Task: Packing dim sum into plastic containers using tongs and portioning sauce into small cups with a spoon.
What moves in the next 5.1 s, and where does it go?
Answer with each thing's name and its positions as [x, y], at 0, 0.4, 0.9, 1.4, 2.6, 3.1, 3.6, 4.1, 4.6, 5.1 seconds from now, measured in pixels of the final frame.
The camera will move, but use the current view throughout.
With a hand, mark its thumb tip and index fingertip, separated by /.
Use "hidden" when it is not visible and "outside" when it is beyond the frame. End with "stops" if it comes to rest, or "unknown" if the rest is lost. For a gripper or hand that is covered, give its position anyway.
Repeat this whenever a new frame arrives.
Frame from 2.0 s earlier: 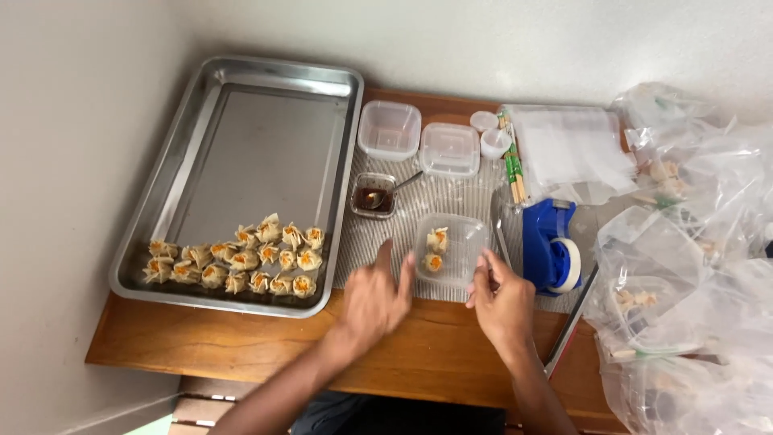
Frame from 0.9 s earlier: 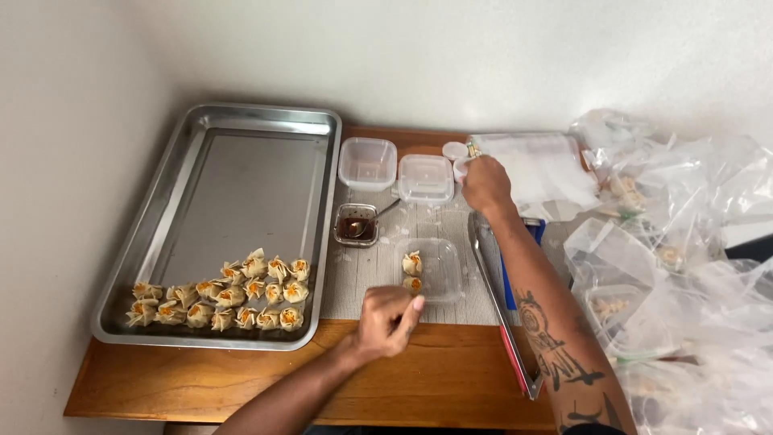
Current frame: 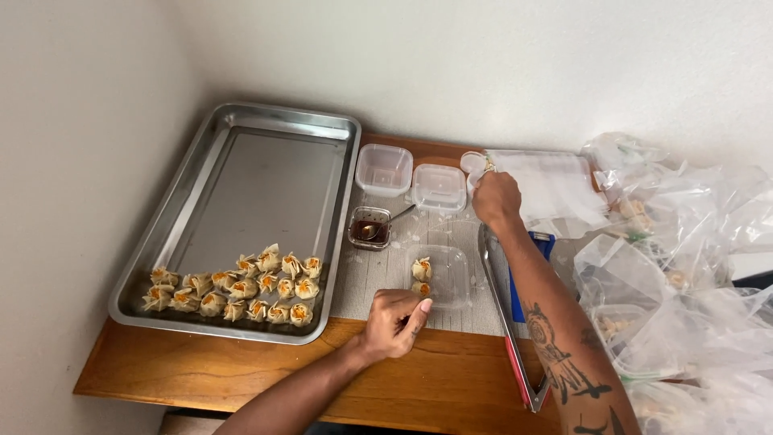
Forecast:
small clear sauce cup with hinged lid: [475, 180] [476, 182] [476, 183] [474, 184] [425, 222] [386, 282] [378, 286] [407, 285] [420, 287] [406, 293]
left hand: [426, 303]/[418, 325] [430, 301]/[420, 322] [422, 296]/[414, 319] [426, 298]/[408, 321] [369, 265]/[404, 250] [349, 263]/[415, 269] [356, 269]/[394, 294] [368, 277]/[418, 274] [388, 271]/[419, 257] [394, 262]/[411, 297]
right hand: [479, 188]/[482, 195] [484, 193]/[483, 196] [480, 194]/[484, 196] [476, 196]/[482, 196] [424, 241]/[415, 240] [379, 306]/[379, 294] [372, 326]/[399, 276] [392, 308]/[407, 261] [407, 310]/[413, 257] [410, 314]/[396, 261]

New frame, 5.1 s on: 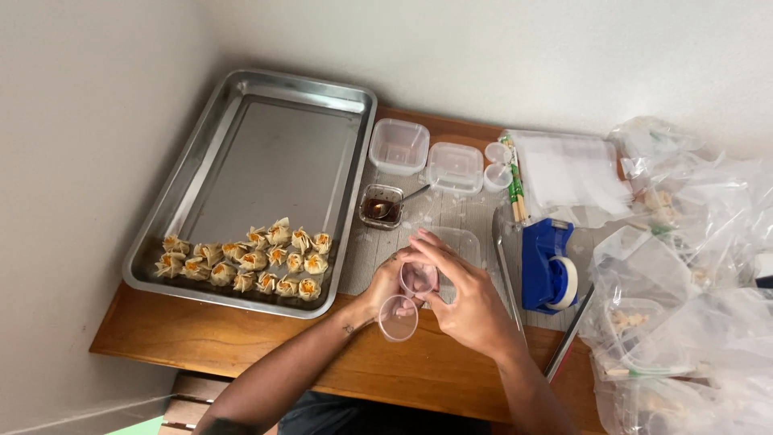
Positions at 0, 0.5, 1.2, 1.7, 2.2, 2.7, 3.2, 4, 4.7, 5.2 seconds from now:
small clear sauce cup with hinged lid: [418, 277] [403, 255] [414, 271] [416, 289] [405, 303] [406, 301] [378, 241] [333, 158] [336, 170] [341, 170]
left hand: [407, 245]/[422, 281] [389, 226]/[418, 262] [406, 239]/[423, 279] [420, 249]/[428, 293] [413, 270]/[425, 301] [416, 267]/[424, 299] [368, 206]/[399, 241] [307, 146]/[330, 146] [318, 153]/[339, 158] [324, 155]/[343, 160]
right hand: [421, 299]/[410, 245] [429, 283]/[432, 250] [417, 258]/[412, 249] [421, 206]/[424, 195] [401, 194]/[388, 194] [404, 207]/[384, 206] [413, 217]/[388, 213] [411, 188]/[405, 194] [413, 203]/[402, 203] [415, 207]/[402, 206]

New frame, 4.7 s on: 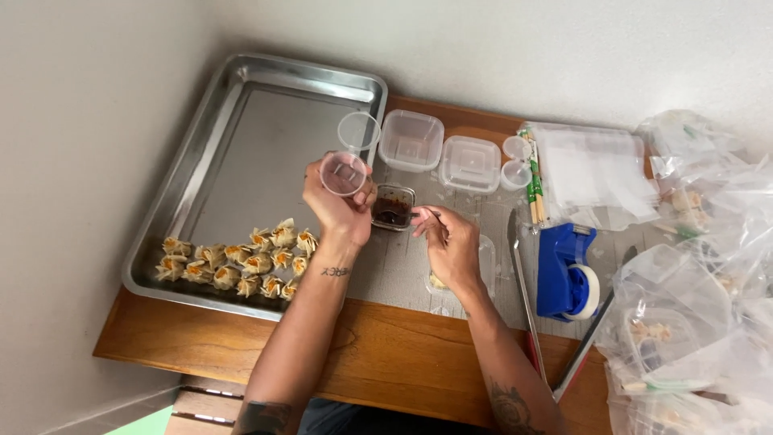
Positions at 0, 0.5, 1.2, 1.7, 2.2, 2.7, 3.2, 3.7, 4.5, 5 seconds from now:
small metal spoon: [411, 214] [411, 217] [413, 216] [412, 218] [415, 213] [414, 212] [417, 210] [423, 201] [415, 210] [418, 211]
right hand: [427, 210]/[415, 210] [429, 216]/[415, 214] [430, 220]/[416, 216] [428, 222]/[414, 220] [433, 213]/[420, 208] [430, 209]/[416, 208] [443, 204]/[429, 206] [445, 196]/[433, 196] [435, 203]/[422, 204] [440, 204]/[426, 204]

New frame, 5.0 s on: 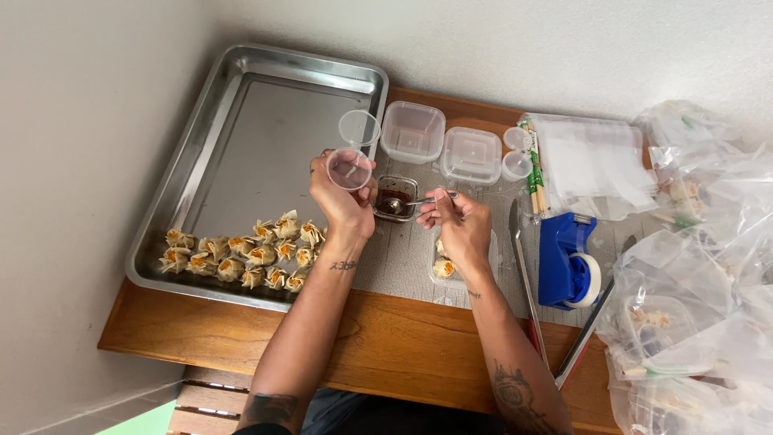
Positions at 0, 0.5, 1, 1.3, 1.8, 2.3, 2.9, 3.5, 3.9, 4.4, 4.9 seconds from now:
small clear sauce cup with hinged lid: [349, 169] [350, 169] [351, 169] [350, 169] [354, 171] [393, 192] [381, 189] stops
small metal spoon: [419, 202] [421, 200] [425, 200] [429, 198] [441, 176] [443, 177] [415, 192] [418, 199] [416, 200] [413, 204] [416, 206]
left hand: [324, 154]/[346, 155] [327, 154]/[347, 156] [326, 153]/[348, 156] [328, 154]/[349, 156] [331, 158]/[353, 159] [360, 180]/[385, 177] [351, 183]/[378, 180] [358, 182]/[380, 180] [363, 180]/[384, 179] stops
right hand: [442, 194]/[428, 195] [441, 193]/[429, 196] [448, 193]/[434, 194] [454, 192]/[439, 193] [480, 169]/[466, 169] [484, 164]/[461, 165] [453, 195]/[432, 190] [451, 207]/[429, 208] [446, 209]/[427, 214] [442, 213]/[424, 217] [439, 214]/[423, 221]

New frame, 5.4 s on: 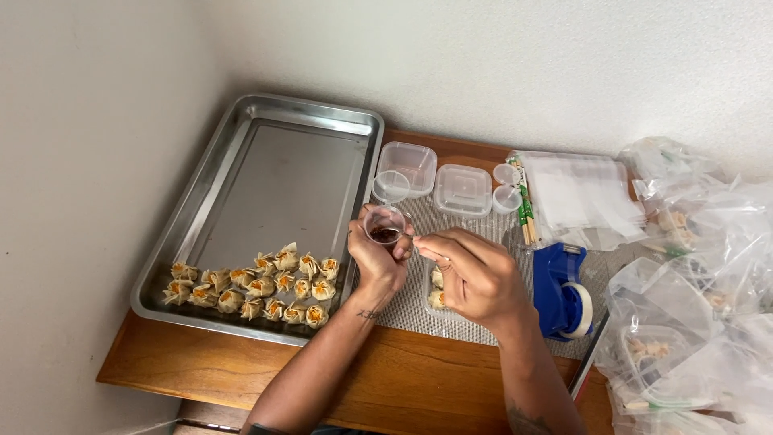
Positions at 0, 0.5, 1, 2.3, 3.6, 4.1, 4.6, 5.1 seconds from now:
small clear sauce cup with hinged lid: [384, 225] [395, 230] [395, 230] [399, 233] [415, 241] [415, 242] [399, 232] [338, 211]
small metal spoon: [407, 237] [422, 237] [422, 239] [426, 240] [443, 245] [440, 247] [469, 210] [426, 213]
left hand: [363, 215]/[385, 215] [373, 215]/[395, 218] [376, 217]/[395, 223] [379, 219]/[399, 222] [400, 223]/[421, 227] [400, 221]/[425, 231] [377, 217]/[406, 223] [309, 208]/[339, 200]
right hand: [439, 245]/[423, 252] [444, 242]/[430, 251] [444, 243]/[431, 249] [450, 242]/[434, 249] [462, 247]/[449, 254] [458, 248]/[444, 255] [510, 207]/[487, 207] [448, 208]/[436, 207]

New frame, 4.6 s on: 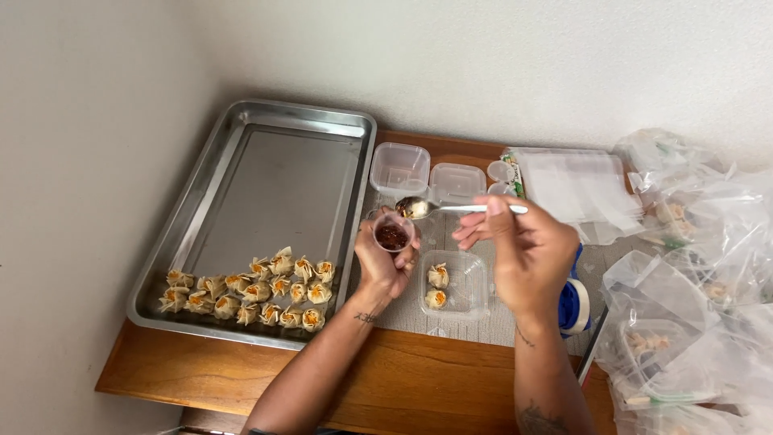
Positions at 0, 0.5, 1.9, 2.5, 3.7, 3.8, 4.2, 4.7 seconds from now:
small clear sauce cup with hinged lid: [393, 232] [330, 214] [343, 214] [344, 213] [339, 212] stops
small metal spoon: [457, 208] [417, 212] [403, 223] [402, 223] [415, 211] stops
left hand: [370, 218]/[399, 223] [302, 211]/[330, 202] [322, 205]/[343, 203] [323, 204]/[344, 201] [318, 205]/[339, 200] [317, 205]/[338, 200] [313, 205]/[334, 200] [310, 205]/[330, 200]
right hand: [497, 203]/[475, 204] [440, 206]/[428, 206] [410, 219]/[400, 221] [408, 217]/[399, 220] [435, 197]/[422, 204] [434, 198]/[421, 205] [442, 192]/[428, 199] [437, 194]/[424, 199]

